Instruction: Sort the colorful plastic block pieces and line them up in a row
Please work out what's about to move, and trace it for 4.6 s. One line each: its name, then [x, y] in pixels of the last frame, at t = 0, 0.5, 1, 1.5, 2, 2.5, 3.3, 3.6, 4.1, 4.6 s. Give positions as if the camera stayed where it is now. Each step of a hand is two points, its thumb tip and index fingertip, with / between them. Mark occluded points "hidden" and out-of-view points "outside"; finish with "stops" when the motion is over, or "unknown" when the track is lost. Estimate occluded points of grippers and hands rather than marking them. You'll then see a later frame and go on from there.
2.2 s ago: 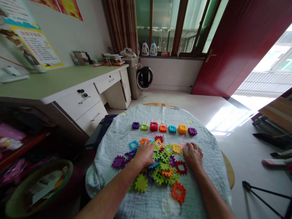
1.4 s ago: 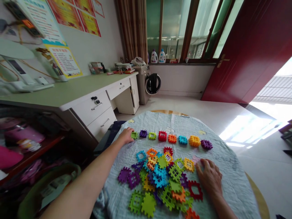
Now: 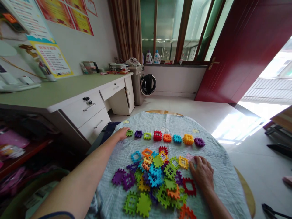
solid purple block piece: [119, 177] [119, 177] [119, 177] [119, 177] [121, 174] [131, 167] [156, 162] stops
purple window block piece: [129, 181] [129, 181] [129, 181] [129, 181] [129, 181] [129, 181] [129, 179] [130, 179] [126, 179] [159, 174]
left hand: [125, 137]/[130, 130] [123, 139]/[125, 128] [129, 165]/[131, 160] [122, 162]/[127, 158] [120, 181]/[126, 168] [134, 169]/[135, 166] [128, 184]/[131, 169] [129, 185]/[134, 170] [127, 174]/[129, 170] [151, 165]/[155, 162]

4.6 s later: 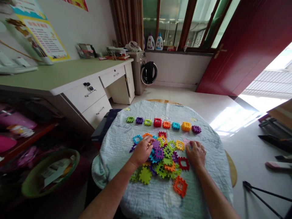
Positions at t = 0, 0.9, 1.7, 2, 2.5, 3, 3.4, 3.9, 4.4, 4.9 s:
solid purple block piece: [156, 145] [156, 145] [156, 144] [155, 144] [163, 139] [197, 128] stops
purple window block piece: [158, 153] [165, 151] hidden hidden hidden hidden hidden hidden hidden hidden
left hand: [152, 146]/[155, 143] [129, 139]/[132, 136] [129, 139]/[131, 137] [128, 139]/[131, 137] [129, 139]/[131, 137] [129, 139]/[131, 137] [129, 139]/[131, 137] [129, 139]/[131, 137] [130, 138]/[131, 137] [130, 137]/[131, 137]
right hand: [188, 145]/[190, 143] [169, 155]/[162, 147] [155, 149]/[155, 139] [153, 147]/[155, 139] [163, 143]/[163, 135] [197, 132]/[196, 126] [199, 132]/[195, 126] [198, 130]/[196, 122] [164, 149]/[163, 144] [171, 149]/[169, 146]

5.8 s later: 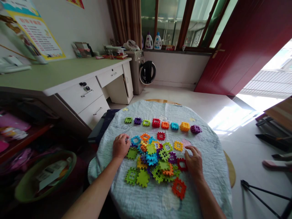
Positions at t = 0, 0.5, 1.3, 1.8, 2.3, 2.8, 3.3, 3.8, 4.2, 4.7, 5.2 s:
solid lime block piece: [151, 148] [151, 148] [151, 148] [151, 148] [151, 148] [151, 148] [152, 148] [152, 148] [157, 144] [163, 148] [174, 141]
green window block piece: [164, 155] [164, 155] [164, 155] [164, 155] [165, 153] [164, 153] [146, 157] [142, 155] stops
right hand: [185, 151]/[183, 148] [158, 156]/[148, 148] [171, 147]/[168, 145] [174, 143]/[172, 141] [163, 158]/[165, 150] [162, 158]/[163, 150] [147, 164]/[146, 153] [159, 156]/[149, 148] [161, 144]/[159, 144] [161, 149]/[161, 143] [169, 142]/[172, 137]

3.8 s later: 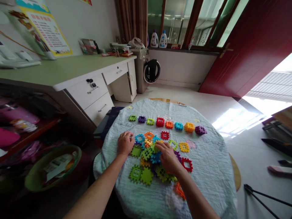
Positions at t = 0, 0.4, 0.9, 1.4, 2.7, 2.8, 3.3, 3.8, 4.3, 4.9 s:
solid lime block piece: [156, 147] [162, 143] [167, 148] [179, 141] [172, 144] [172, 144] [172, 145] [165, 133] [150, 120] [149, 120]
right hand: [164, 155]/[153, 147] [166, 144]/[163, 144] [165, 148]/[166, 143] [173, 142]/[176, 137] [172, 148]/[171, 141] [172, 148]/[171, 141] [171, 148]/[172, 143] [164, 137]/[164, 130] [150, 124]/[151, 118] [151, 123]/[151, 119]

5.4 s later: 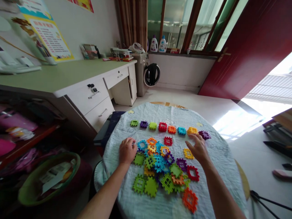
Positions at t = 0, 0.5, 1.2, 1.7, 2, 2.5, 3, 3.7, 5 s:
right hand: [186, 141]/[187, 136] [198, 159]/[198, 155] [199, 159]/[199, 155] [200, 159]/[199, 155] [200, 159]/[199, 155] [200, 159]/[199, 155] [200, 159]/[199, 155] [188, 156]/[185, 152] [172, 156]/[172, 160]

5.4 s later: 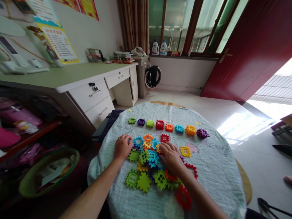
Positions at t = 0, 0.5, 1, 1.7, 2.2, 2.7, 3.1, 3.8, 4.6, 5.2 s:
yellow window block piece: [159, 148] [173, 145] [174, 147] [191, 144] [189, 149] [190, 148] [186, 148] [176, 148] [177, 147] [188, 149]
yellow frame block piece: [185, 151] [185, 151] [185, 151] [185, 151] [185, 151] [185, 151] [179, 149] [177, 148] [177, 147] [189, 150]
right hand: [162, 154]/[158, 147] [174, 143]/[173, 142] [173, 146]/[175, 145] [187, 145]/[189, 142] [187, 148]/[188, 145] [189, 149]/[191, 145] [185, 150]/[187, 146] [177, 149]/[175, 149] [177, 150]/[175, 144] [191, 153]/[186, 144]

